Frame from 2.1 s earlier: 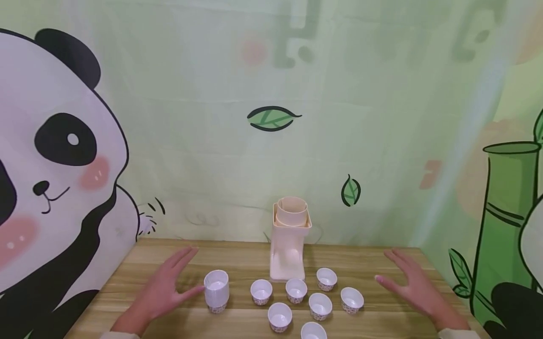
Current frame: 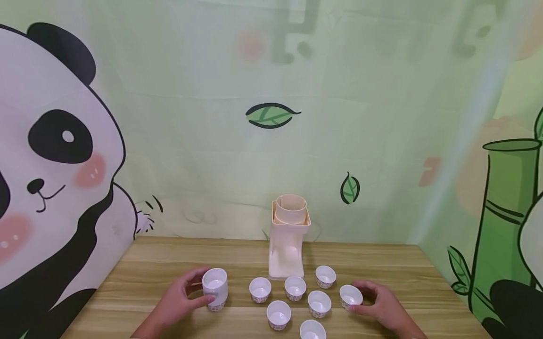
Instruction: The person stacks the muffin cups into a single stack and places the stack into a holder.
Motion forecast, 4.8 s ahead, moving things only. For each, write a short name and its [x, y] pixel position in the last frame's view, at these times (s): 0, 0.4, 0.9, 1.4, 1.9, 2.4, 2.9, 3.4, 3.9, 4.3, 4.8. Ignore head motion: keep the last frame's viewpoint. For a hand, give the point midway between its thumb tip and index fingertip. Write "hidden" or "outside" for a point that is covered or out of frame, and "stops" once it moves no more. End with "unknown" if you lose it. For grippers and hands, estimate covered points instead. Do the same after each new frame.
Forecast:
white patterned muffin cup: [350, 298] [351, 297] [353, 297] [353, 291] [342, 287] [331, 284] [320, 280] [303, 276] [285, 275] [273, 274] [256, 275]
right hand: [341, 285] [341, 285] [342, 285] [342, 280] [333, 277] [323, 273] [313, 270] [296, 265] [281, 265] [270, 264] [255, 265]

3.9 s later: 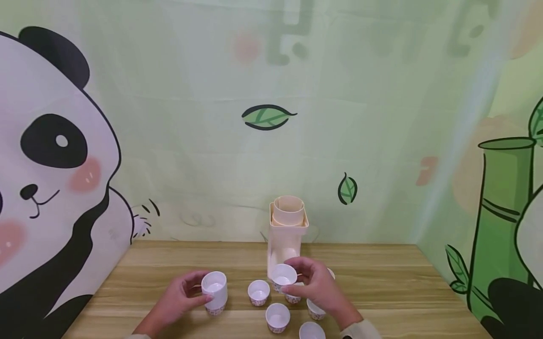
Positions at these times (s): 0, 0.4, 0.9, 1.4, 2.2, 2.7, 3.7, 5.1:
white patterned muffin cup: [283, 277] [271, 277] [254, 278] [238, 276] [226, 275] [222, 278] [215, 276] [214, 281]
right hand: [279, 267] [268, 267] [253, 267] [238, 266] [227, 265] [223, 268] [218, 265] [217, 272]

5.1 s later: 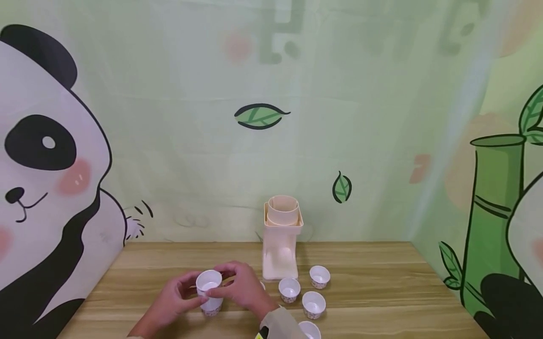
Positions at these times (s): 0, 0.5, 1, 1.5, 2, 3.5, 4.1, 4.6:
right hand: [211, 273] [211, 275] [213, 273] [222, 271] [252, 275] [314, 313] [309, 319] [303, 319]

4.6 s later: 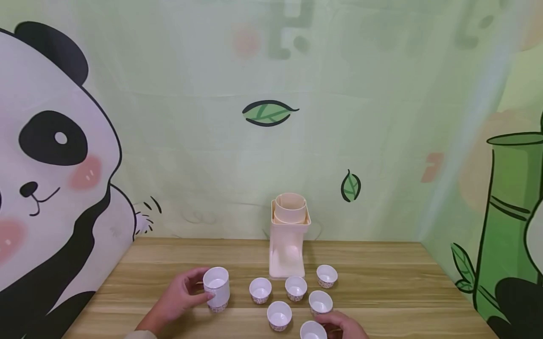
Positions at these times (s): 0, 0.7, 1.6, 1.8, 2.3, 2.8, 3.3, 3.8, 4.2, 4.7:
white patterned muffin cup: [313, 332] [313, 333] [303, 326] [298, 320] [290, 305] [278, 290] [264, 282] [252, 278] [245, 279] [238, 276]
right hand: [309, 318] [308, 318] [297, 311] [291, 305] [282, 292] [272, 278] [261, 270] [250, 268] [243, 268] [237, 265]

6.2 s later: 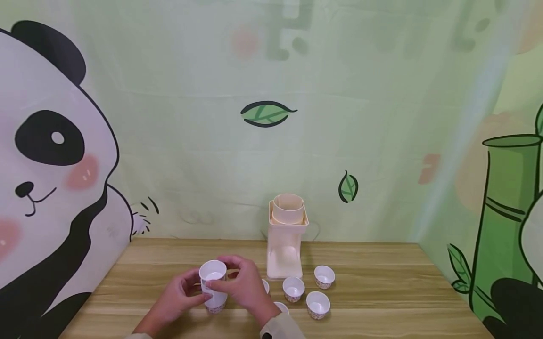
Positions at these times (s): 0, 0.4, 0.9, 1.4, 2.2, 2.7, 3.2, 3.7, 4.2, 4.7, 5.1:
right hand: [214, 263] [213, 261] [215, 266] [214, 267] [213, 269] [217, 267] [233, 268] [253, 268] [279, 273] [301, 277] [313, 283]

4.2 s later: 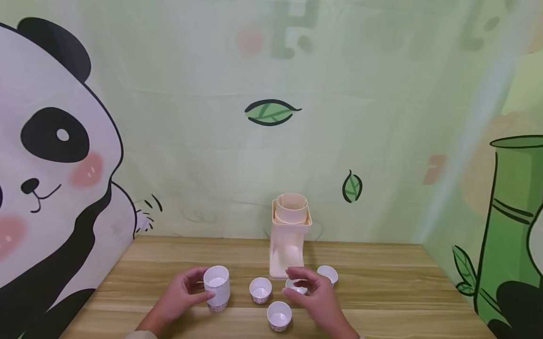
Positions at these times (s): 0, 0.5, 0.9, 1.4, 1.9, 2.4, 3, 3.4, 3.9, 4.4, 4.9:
white patterned muffin cup: [321, 304] [321, 304] [321, 304] [321, 304] [320, 305] [320, 304] [321, 303] [321, 297] [315, 291] [306, 286] [291, 280]
right hand: [282, 272] [304, 277] [316, 283] [321, 290] [315, 292] [313, 292] [313, 291] [313, 285] [310, 279] [301, 275] [286, 268]

